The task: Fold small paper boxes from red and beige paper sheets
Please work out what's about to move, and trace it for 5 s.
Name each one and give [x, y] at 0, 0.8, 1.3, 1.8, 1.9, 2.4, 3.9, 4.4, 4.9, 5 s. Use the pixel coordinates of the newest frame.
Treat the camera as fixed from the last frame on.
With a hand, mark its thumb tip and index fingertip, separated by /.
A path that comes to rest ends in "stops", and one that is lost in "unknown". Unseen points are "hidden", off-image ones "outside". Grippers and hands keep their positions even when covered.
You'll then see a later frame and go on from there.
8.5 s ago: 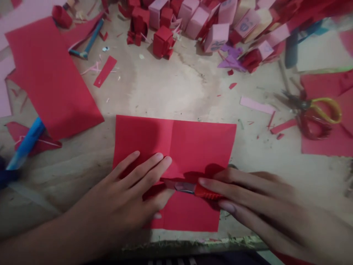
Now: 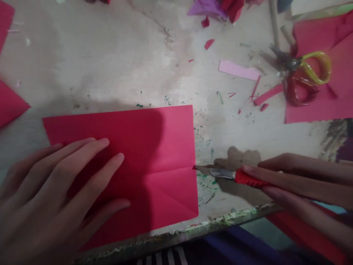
red utility knife: [243, 177] [210, 174] [188, 173] [180, 167] [180, 166] [178, 168] [212, 161] [235, 143] [262, 121] [266, 116]
creased red paper sheet: hidden hidden [132, 165] [133, 164] [132, 164] [132, 164] hidden hidden [139, 169] [148, 170]

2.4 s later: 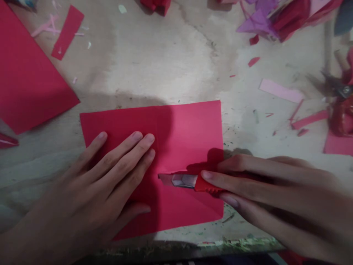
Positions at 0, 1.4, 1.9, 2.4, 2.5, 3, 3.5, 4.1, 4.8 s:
red utility knife: [202, 183] [241, 183] [271, 169] [309, 151] [314, 147] outside stops
creased red paper sheet: [156, 171] hidden hidden [162, 177] [171, 180] [170, 179] [159, 157] [162, 148] [159, 147]
right hand: [235, 190]/[203, 179] [276, 193]/[242, 177] unknown

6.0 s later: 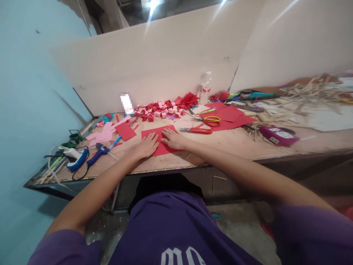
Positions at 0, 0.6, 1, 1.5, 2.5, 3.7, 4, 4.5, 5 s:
creased red paper sheet: [160, 141] [157, 142] [155, 141] [156, 138] [156, 140] [148, 142] [149, 142] [154, 141] [167, 141]
left hand: [157, 143]/[157, 136] [155, 142]/[154, 136] [152, 139]/[150, 133] [147, 134]/[150, 131] [157, 144]/[155, 136] [145, 145]/[146, 140] [147, 149]/[144, 141] [149, 149]/[146, 145] [149, 146]/[143, 148]
right hand: [161, 139]/[161, 133] [162, 140]/[163, 133] [164, 139]/[165, 133] [176, 139]/[165, 139] [165, 139]/[165, 133] unknown

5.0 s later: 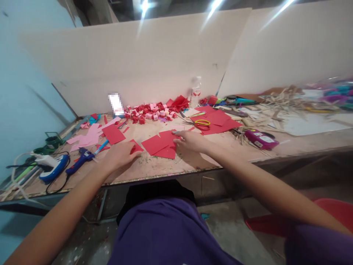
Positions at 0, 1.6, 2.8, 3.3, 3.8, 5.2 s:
creased red paper sheet: [160, 144] [155, 143] [214, 115] stops
beige paper sheet: [191, 113] [191, 113] [194, 110] [169, 149] [156, 152] [151, 126]
left hand: [139, 149]/[133, 151] [153, 146]/[150, 127] [147, 139]/[149, 141] [158, 153]/[156, 143] [149, 148]/[149, 151] [150, 128]/[147, 134]
right hand: [173, 139]/[173, 137] [161, 142]/[151, 129] [202, 107]/[200, 109] [182, 142]/[170, 137] [157, 145]/[153, 138] [149, 127]/[150, 129]

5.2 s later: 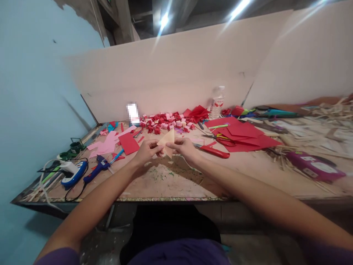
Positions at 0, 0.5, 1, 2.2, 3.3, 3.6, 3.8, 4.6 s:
beige paper sheet: [167, 141] [167, 151] [167, 153] [161, 145] [165, 144] [166, 144] [165, 147] [165, 147]
left hand: [167, 146]/[163, 150] [164, 146]/[158, 153] [165, 148]/[159, 155] [158, 141]/[154, 148] [159, 145]/[162, 144] [156, 139]/[159, 136] [160, 144]/[158, 146] [163, 146]/[157, 147]
right hand: [165, 144]/[166, 146] [163, 143]/[165, 148] [165, 142]/[167, 148] [159, 152]/[160, 157] [166, 141]/[166, 145] [167, 142]/[168, 145] [166, 143]/[168, 147] [164, 143]/[163, 145]

